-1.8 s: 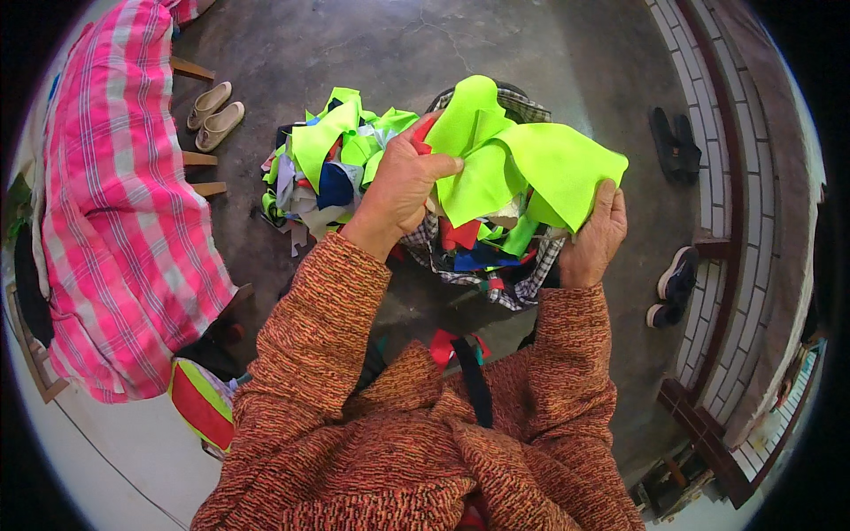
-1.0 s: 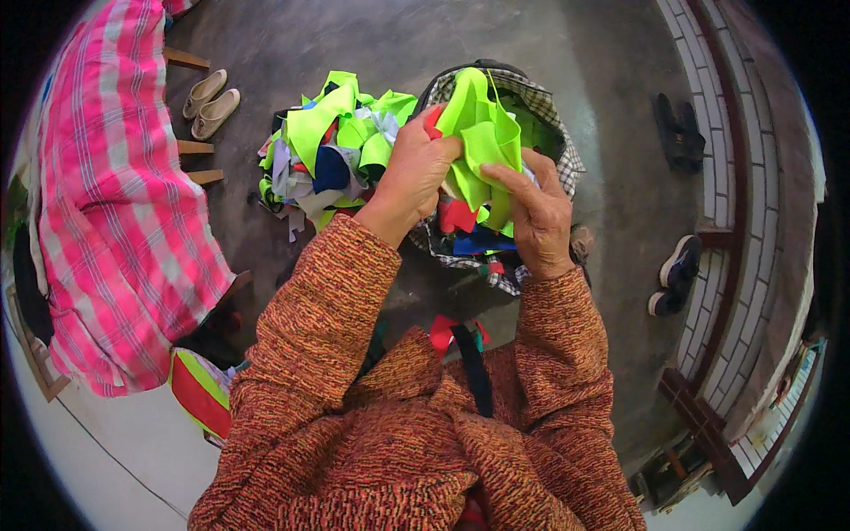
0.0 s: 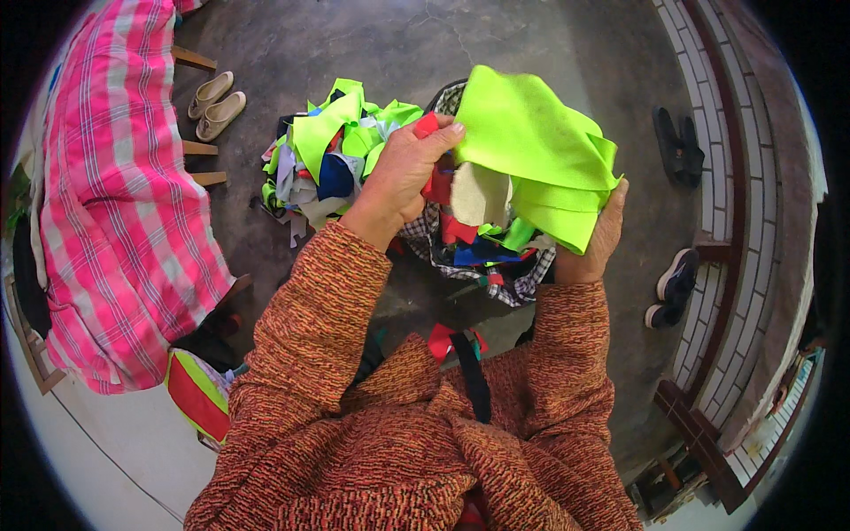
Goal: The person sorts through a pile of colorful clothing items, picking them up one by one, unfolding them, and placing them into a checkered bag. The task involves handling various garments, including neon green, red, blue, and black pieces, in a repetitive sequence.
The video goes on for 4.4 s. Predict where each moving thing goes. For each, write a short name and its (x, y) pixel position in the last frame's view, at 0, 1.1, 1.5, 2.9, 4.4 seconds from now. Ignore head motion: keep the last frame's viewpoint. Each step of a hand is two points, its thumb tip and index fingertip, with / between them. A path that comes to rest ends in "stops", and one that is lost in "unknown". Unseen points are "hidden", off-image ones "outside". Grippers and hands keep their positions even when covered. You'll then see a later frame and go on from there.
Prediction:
neon green fabric pieces: (538, 153) (542, 137) (600, 147) (380, 45) (313, 152)
small red fabric scrap: (426, 129) (522, 185) (572, 198) hidden hidden
left hand: (460, 127)/(467, 122) (543, 242)/(557, 172) (549, 263)/(579, 233) (513, 284)/(515, 270) (492, 284)/(489, 264)
right hand: (617, 181)/(591, 160) (548, 189)/(553, 150) (613, 191)/(593, 169) (247, 96)/(259, 44) (513, 208)/(526, 178)

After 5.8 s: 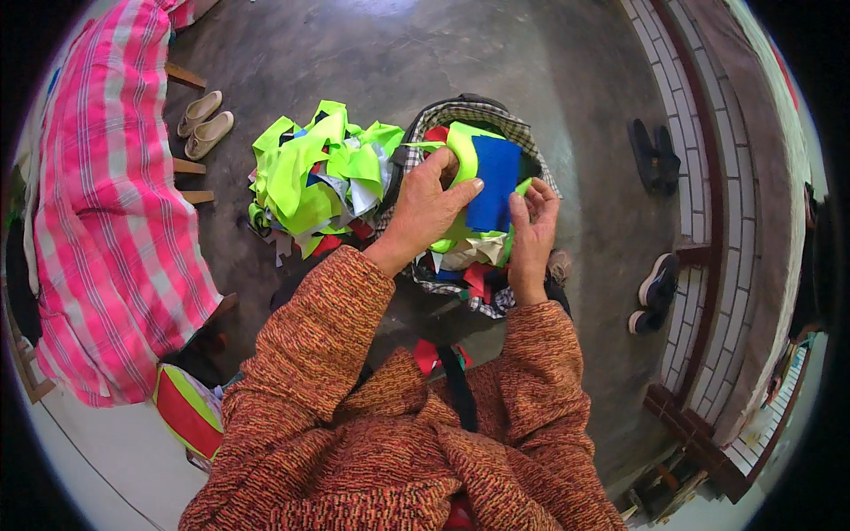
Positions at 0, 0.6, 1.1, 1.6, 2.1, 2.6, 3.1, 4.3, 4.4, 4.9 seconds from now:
bunch of green, blue and red scraps: (478, 183) (469, 189) (469, 194) (479, 189) (491, 184) (488, 195) (471, 181) (470, 191) (473, 195) (353, 164)
left hand: (477, 185)/(467, 176) (473, 187)/(468, 187) (457, 177)/(451, 142) (472, 208)/(491, 155) (436, 174)/(443, 138) (431, 159)/(427, 134) (459, 167)/(456, 147) (429, 155)/(423, 141) (426, 152)/(422, 137) (407, 140)/(401, 122)
right hand: (516, 196)/(523, 182) (502, 197)/(492, 182) (555, 195)/(545, 187) (486, 208)/(484, 186) (548, 193)/(529, 176) (545, 192)/(534, 181) (463, 220)/(467, 199) (499, 191)/(503, 175) (490, 192)/(496, 177) (343, 178)/(349, 163)

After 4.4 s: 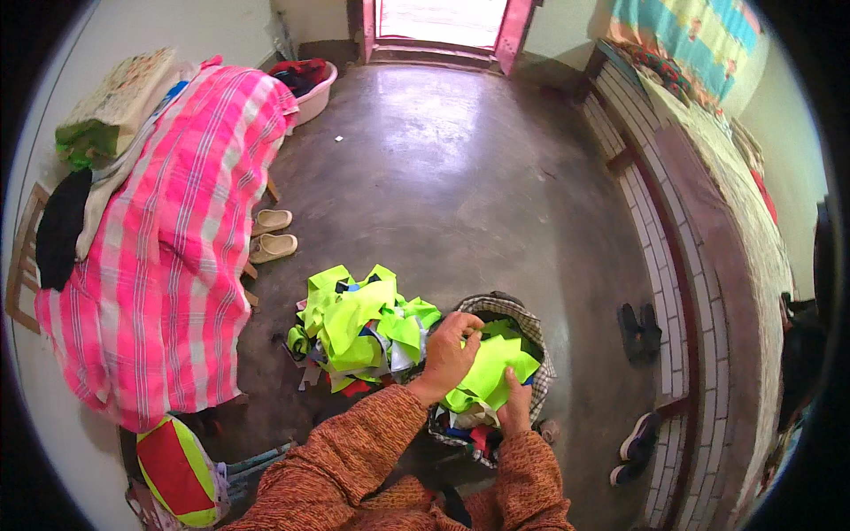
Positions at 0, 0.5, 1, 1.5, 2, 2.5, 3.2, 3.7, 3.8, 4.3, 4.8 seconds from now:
bunch of green, blue and red scraps: (491, 370) (402, 329) (369, 321) stops
bunch of green and blue scraps: hidden hidden (476, 391) (469, 390) (511, 377) (514, 372) (504, 379) (508, 365) (510, 366) (530, 371) (519, 372)
left hand: (478, 336)/(478, 326) (473, 328)/(474, 316) (512, 436)/(515, 429) (514, 434)/(512, 429) (500, 359)/(499, 350) (522, 381)/(520, 350) (501, 372)/(513, 356) (503, 380)/(521, 369) (506, 377)/(522, 370) (500, 362)/(510, 350) (489, 330)/(500, 339)
right hand: (507, 369)/(512, 358) (400, 339)/(403, 328) (505, 391)/(525, 386) (473, 392)/(483, 394) (518, 382)/(515, 374) (514, 390)/(520, 370) (549, 369)/(547, 359) (520, 372)/(530, 354) (522, 370)/(528, 354) (586, 372)/(573, 356) (573, 367)/(567, 357)

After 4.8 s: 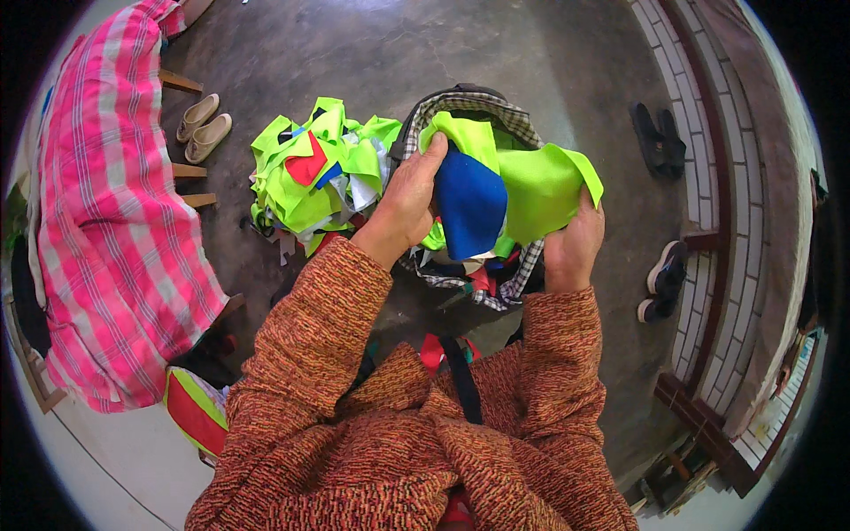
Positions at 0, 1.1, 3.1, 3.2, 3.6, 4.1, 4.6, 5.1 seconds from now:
bunch of green and blue scraps: (498, 190) (462, 195) (326, 192) stops
bunch of green, red and grey scraps: hidden hidden (467, 195) (469, 195) (480, 196) (509, 185) (509, 174) (507, 166)
left hand: (440, 134)/(463, 144) (435, 132)/(452, 128) (373, 144)/(353, 115) (374, 144)/(353, 115) (386, 142)/(367, 114) (467, 170)/(450, 136) (452, 141)/(462, 131) (452, 136)/(463, 127)
right hand: (582, 179)/(571, 163) (499, 186)/(501, 155) (444, 248)/(453, 203) (445, 250)/(449, 208) (481, 210)/(484, 192) (534, 199)/(518, 170) (516, 212)/(527, 180) (544, 179)/(557, 150)

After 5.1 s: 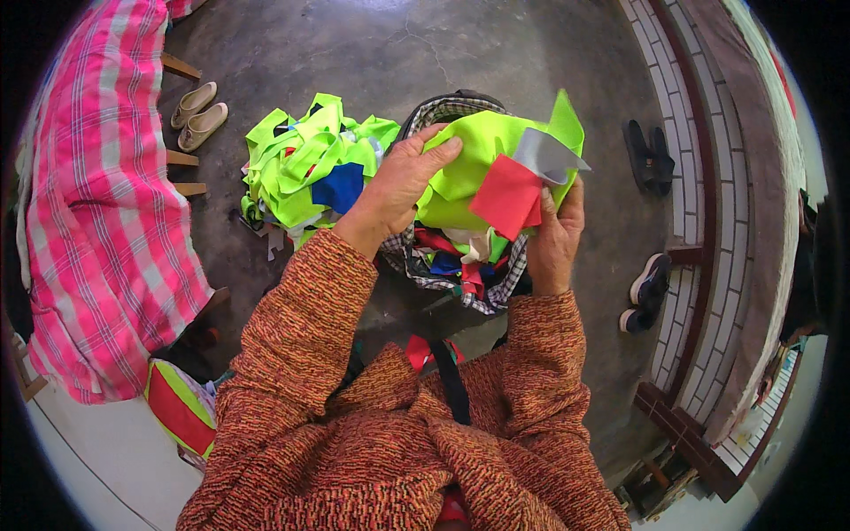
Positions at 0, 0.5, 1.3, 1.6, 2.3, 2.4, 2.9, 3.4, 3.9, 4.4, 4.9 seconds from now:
bunch of green, red and grey scraps: (505, 173) (478, 201) (345, 169) stops
bunch of red, black, green and blue scraps: hidden hidden (440, 207) (449, 204) (453, 200) (453, 202) (477, 185) (494, 170) (501, 182) (494, 165) (512, 177)
left hand: (460, 139)/(469, 131) (497, 208)/(496, 169) (312, 130)/(295, 102) (372, 132)/(358, 109) (389, 143)/(382, 118) (392, 142)/(385, 119) (421, 164)/(408, 142) (485, 201)/(468, 152) (466, 178)/(475, 143) (413, 128)/(440, 113) (481, 186)/(489, 163)
right hand: (543, 186)/(556, 160) (521, 197)/(513, 170) (512, 182)/(515, 168) (460, 218)/(471, 197) (447, 216)/(443, 205) (461, 216)/(458, 202) (526, 210)/(531, 186) (493, 219)/(504, 190) (521, 209)/(511, 184) (551, 200)/(528, 176) (513, 207)/(512, 179)

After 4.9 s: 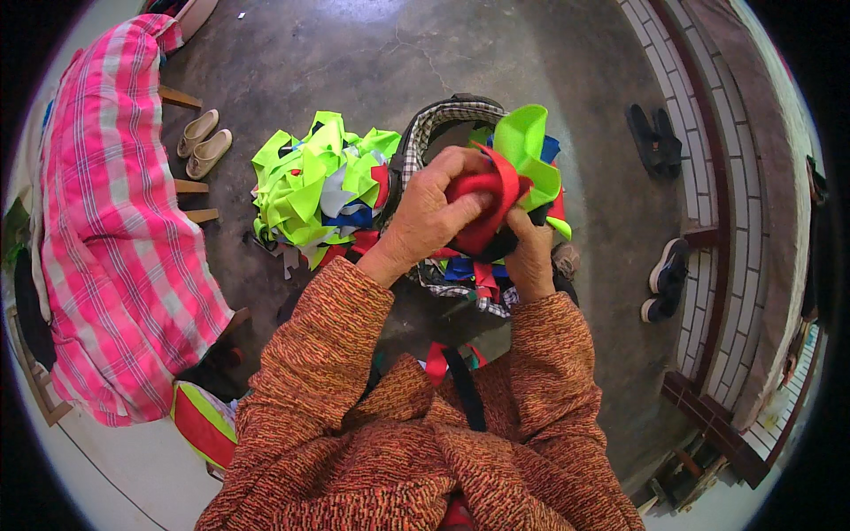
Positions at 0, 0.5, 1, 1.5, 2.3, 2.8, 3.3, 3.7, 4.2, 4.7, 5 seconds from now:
bunch of red, black, green and blue scraps: (507, 179) (516, 199) (509, 202) (514, 202) (526, 189) (495, 182) (496, 185) (494, 198) (502, 183) (484, 184) (482, 194)
left hand: (478, 192)/(484, 167) (559, 393)/(572, 410) (613, 485)/(654, 462) (608, 455)/(636, 415) (502, 233)/(486, 206) (490, 198)/(466, 167) (469, 177)/(464, 158) (467, 185)/(465, 162) (435, 148)/(440, 129) (486, 201)/(467, 158) (455, 177)/(462, 152)
right hand: (514, 209)/(512, 180) (543, 204)/(533, 181) (550, 198)/(531, 175) (553, 207)/(535, 184) (532, 200)/(520, 183) (511, 204)/(515, 182) (519, 195)/(520, 172) (513, 196)/(521, 170) (549, 188)/(536, 169) (529, 193)/(509, 180) (552, 184)/(525, 168)

